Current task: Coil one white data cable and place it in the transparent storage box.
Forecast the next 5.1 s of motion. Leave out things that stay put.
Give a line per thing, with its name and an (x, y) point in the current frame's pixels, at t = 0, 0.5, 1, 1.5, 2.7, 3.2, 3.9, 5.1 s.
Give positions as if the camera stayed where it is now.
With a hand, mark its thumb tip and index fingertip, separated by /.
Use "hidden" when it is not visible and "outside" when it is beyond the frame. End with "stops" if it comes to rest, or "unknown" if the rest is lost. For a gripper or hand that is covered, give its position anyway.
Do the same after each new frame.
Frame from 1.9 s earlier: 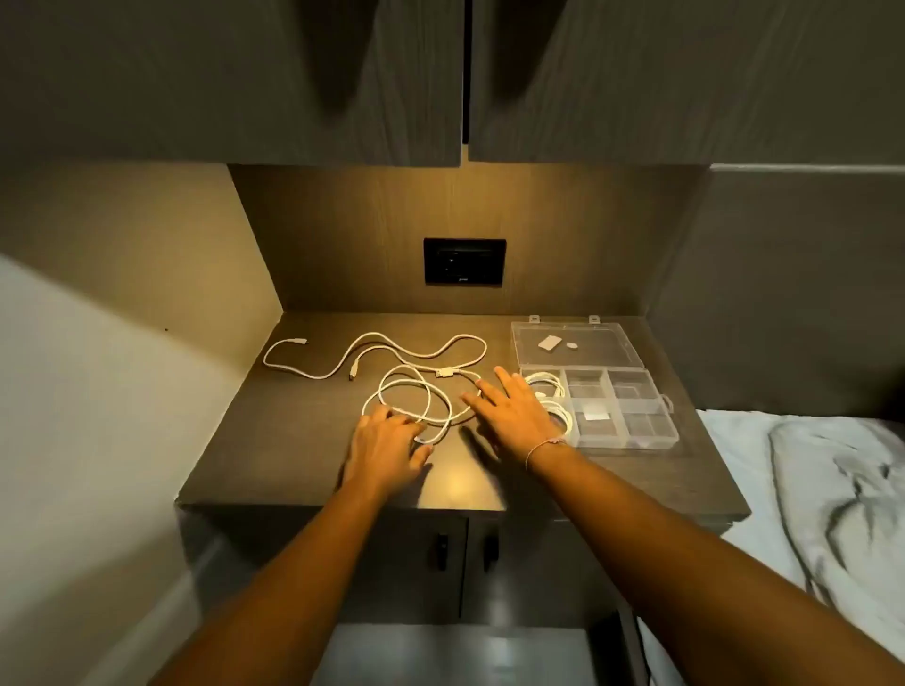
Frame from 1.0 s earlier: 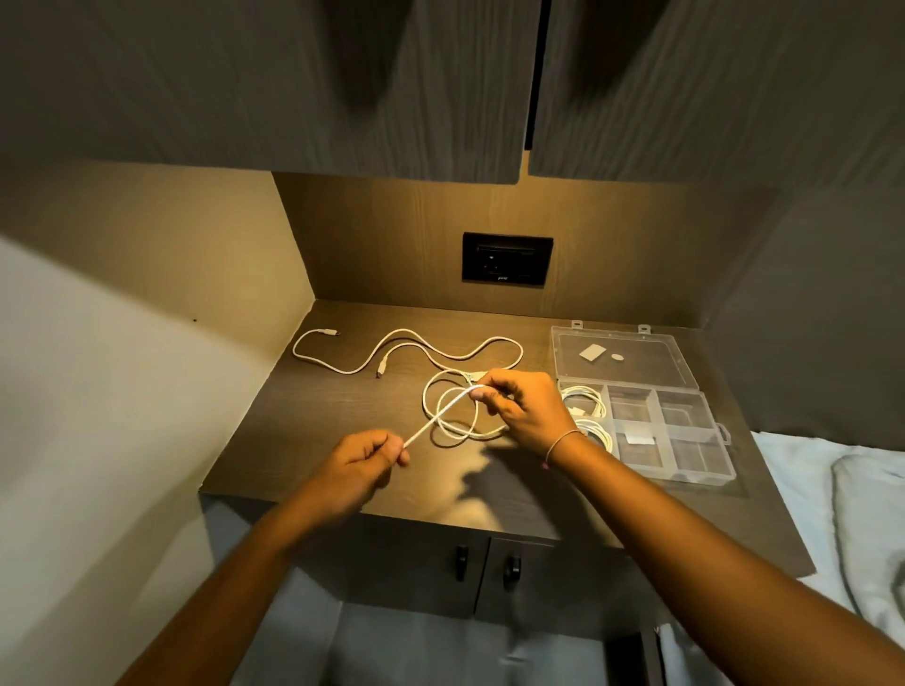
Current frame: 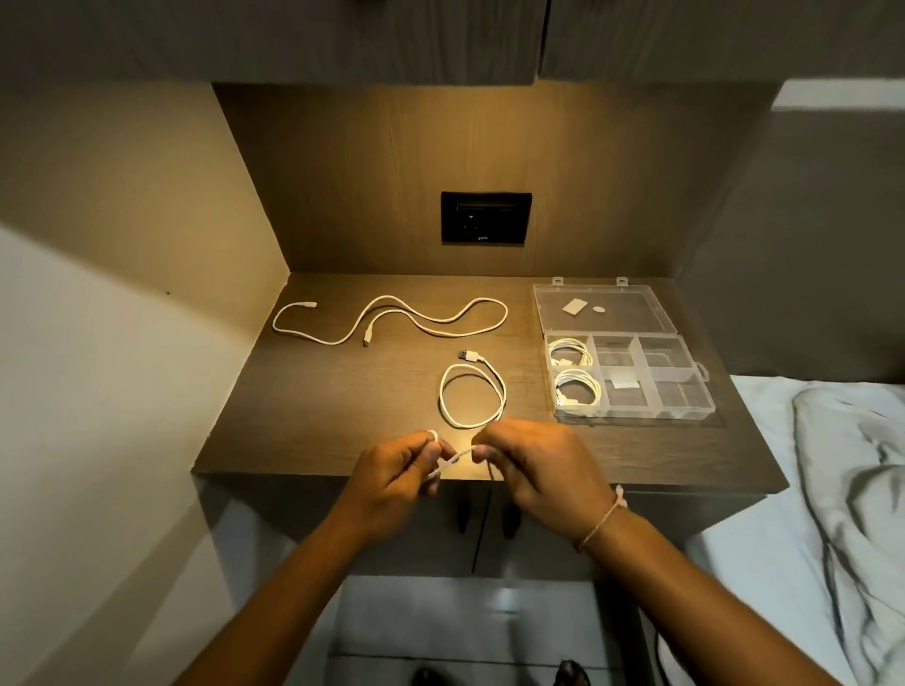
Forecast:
white data cable: (471, 417) (444, 430) (432, 413) (479, 481) (424, 472) (483, 499) (466, 499) (481, 476)
left hand: (438, 443)/(456, 462) (378, 345)/(404, 351) (401, 411)/(423, 437) (462, 465)/(477, 502) (400, 421)/(431, 433) (473, 465)/(484, 517) (450, 451)/(463, 498) (454, 435)/(455, 490)
right hand: (475, 444)/(478, 452) (421, 474)/(410, 481) (450, 420)/(445, 441) (489, 454)/(498, 465) (462, 538)/(452, 542) (494, 491)/(491, 462) (490, 504)/(475, 481) (489, 478)/(503, 431)

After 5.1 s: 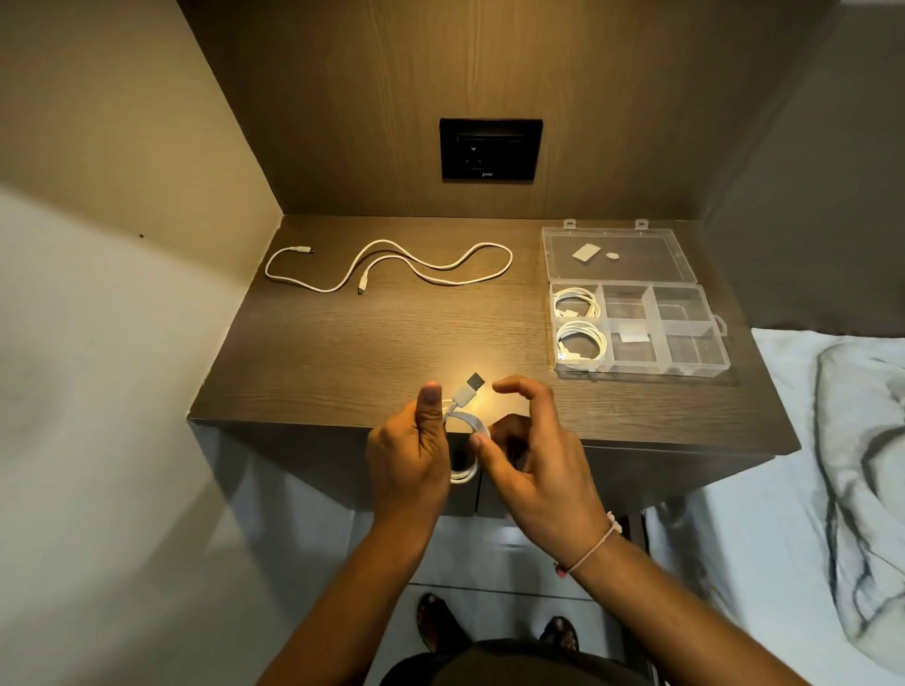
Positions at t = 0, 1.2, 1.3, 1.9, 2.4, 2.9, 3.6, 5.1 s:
white data cable: (464, 433) (484, 455) (489, 451) (484, 455) (489, 463) (511, 447) (640, 365) (631, 335)
left hand: (434, 391)/(438, 445) (472, 404)/(468, 420) (472, 403)/(466, 422) (467, 401)/(461, 431) (481, 410)/(478, 418) (525, 424)/(516, 419) (626, 352)/(621, 340) (632, 339)/(625, 320)
right hand: (472, 435)/(488, 387) (481, 437)/(473, 422) (471, 462)/(471, 425) (477, 444)/(468, 459) (481, 473)/(475, 474) (527, 423)/(527, 420) (656, 353)/(662, 350) (654, 321)/(649, 318)

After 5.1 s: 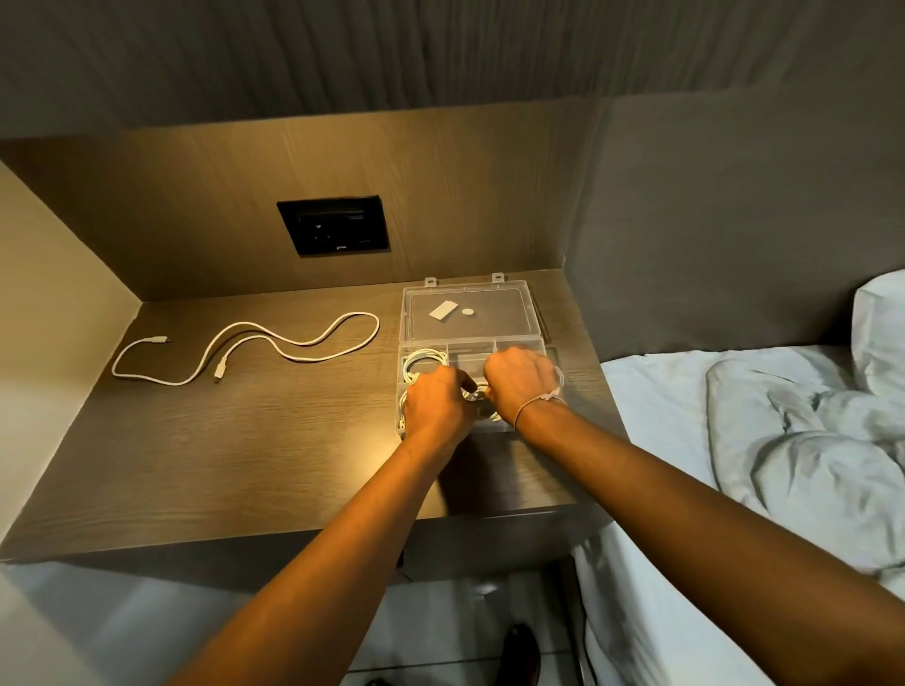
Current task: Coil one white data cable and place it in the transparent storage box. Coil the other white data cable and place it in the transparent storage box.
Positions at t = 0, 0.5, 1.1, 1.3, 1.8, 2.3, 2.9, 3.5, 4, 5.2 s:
white data cable: (250, 337) (250, 337) (250, 337) (250, 337) (250, 337) (250, 337) (250, 337) (250, 337) (250, 337) (259, 587)
left hand: (479, 403)/(474, 383) (462, 403)/(464, 375) (466, 401)/(458, 377) (469, 404)/(451, 384) (468, 405)/(447, 381) (469, 410)/(450, 386) (407, 382)/(410, 371) (203, 404)/(197, 389) (214, 396)/(204, 374) (97, 681)/outside
right hand: (502, 381)/(500, 377) (486, 380)/(489, 380) (489, 391)/(490, 382) (479, 401)/(493, 392) (472, 407)/(485, 385) (482, 407)/(491, 391) (472, 393)/(470, 374) (314, 378)/(321, 363) (316, 375)/(318, 359) (357, 572)/(380, 539)

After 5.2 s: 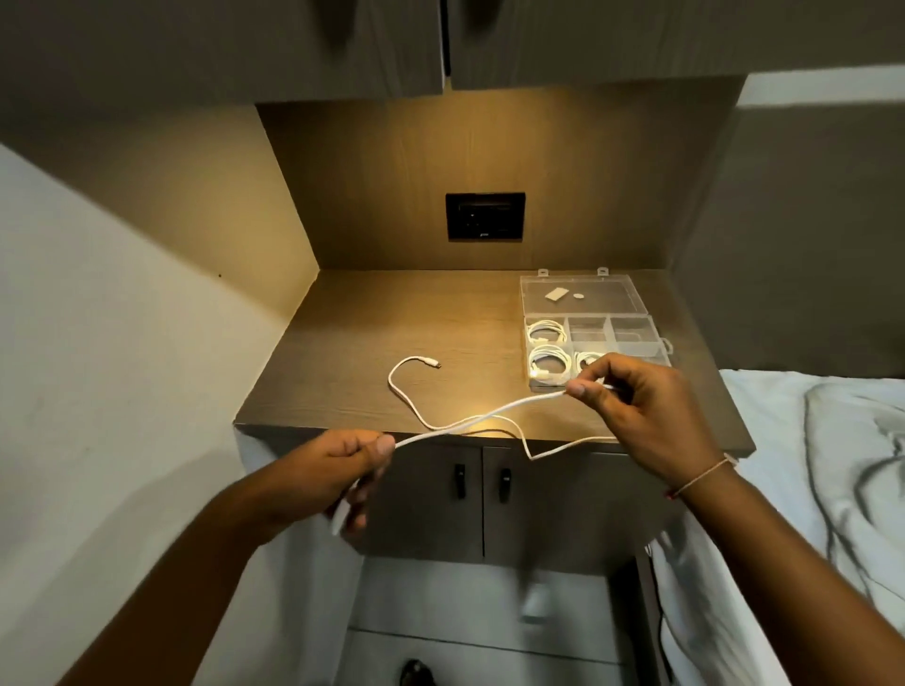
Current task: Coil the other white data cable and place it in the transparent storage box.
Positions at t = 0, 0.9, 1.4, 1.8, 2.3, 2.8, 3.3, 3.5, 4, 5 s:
white data cable: (474, 420) (495, 496) (454, 493) (470, 458) (466, 499) (432, 467) (448, 464) (440, 473) (443, 495) (464, 536)
left hand: (392, 440)/(381, 483) (483, 476)/(497, 524) (449, 425)/(465, 443) (444, 425)/(457, 450) (458, 476)/(466, 528) (437, 443)/(451, 459) (423, 420)/(439, 441) (424, 432)/(444, 438) (442, 476)/(462, 490) (442, 502)/(466, 554)
right hand: (575, 384)/(574, 385) (520, 476)/(530, 472) (465, 521)/(463, 529) (487, 479)/(480, 495) (487, 473)/(515, 476) (433, 539)/(439, 539) (455, 507)/(447, 527) (451, 525)/(445, 533) (446, 534)/(454, 528) (456, 534)/(454, 534)

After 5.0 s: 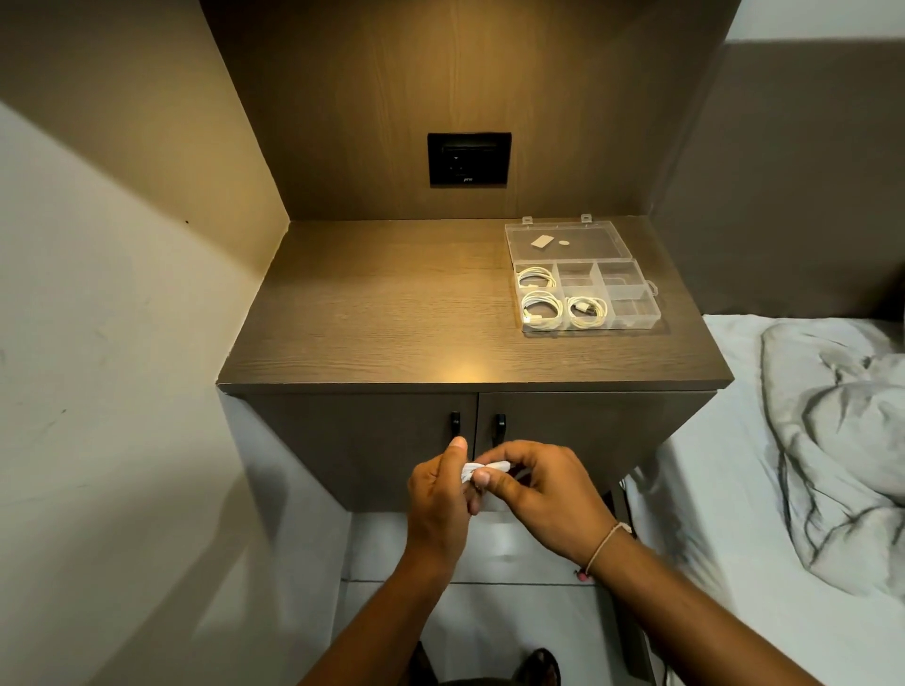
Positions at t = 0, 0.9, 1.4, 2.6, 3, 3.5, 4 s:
white data cable: (478, 472) (492, 482) (496, 480) (491, 476) (498, 478) (496, 476) (498, 470)
left hand: (455, 442)/(482, 488) (488, 477)/(480, 447) (487, 459)/(488, 435) (480, 453)/(483, 432) (492, 453)/(489, 434) (487, 457)/(491, 436) (483, 454)/(490, 428)
right hand: (475, 469)/(471, 470) (504, 445)/(501, 463) (516, 438)/(509, 451) (514, 445)/(502, 429) (510, 453)/(510, 435) (493, 461)/(487, 430) (499, 461)/(490, 443)

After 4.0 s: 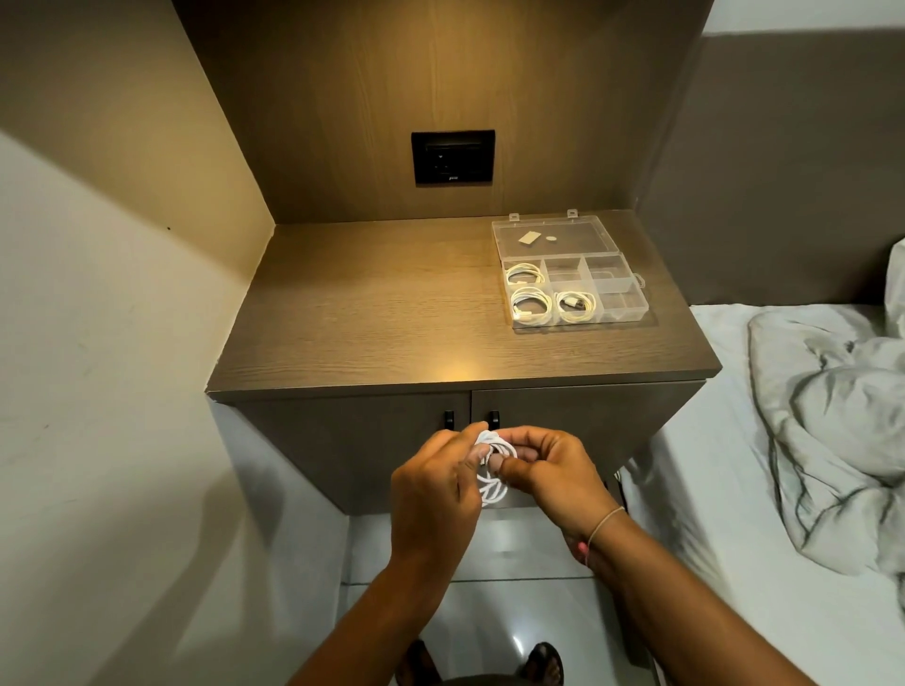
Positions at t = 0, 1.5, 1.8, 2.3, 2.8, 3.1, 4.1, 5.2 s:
white data cable: (492, 467) (502, 464) (514, 479) (558, 469) (589, 398) (568, 310) (568, 264) (568, 268)
left hand: (477, 452)/(483, 426) (490, 456)/(484, 437) (508, 474)/(501, 457) (551, 455)/(553, 440) (587, 386)/(585, 367) (560, 302)/(561, 289) (554, 253)/(553, 249) (574, 267)/(561, 265)
right hand: (493, 458)/(483, 440) (493, 458)/(498, 431) (515, 451)/(510, 444) (575, 435)/(563, 443) (601, 375)/(592, 369) (579, 294)/(575, 286) (571, 249)/(571, 255) (579, 264)/(582, 262)

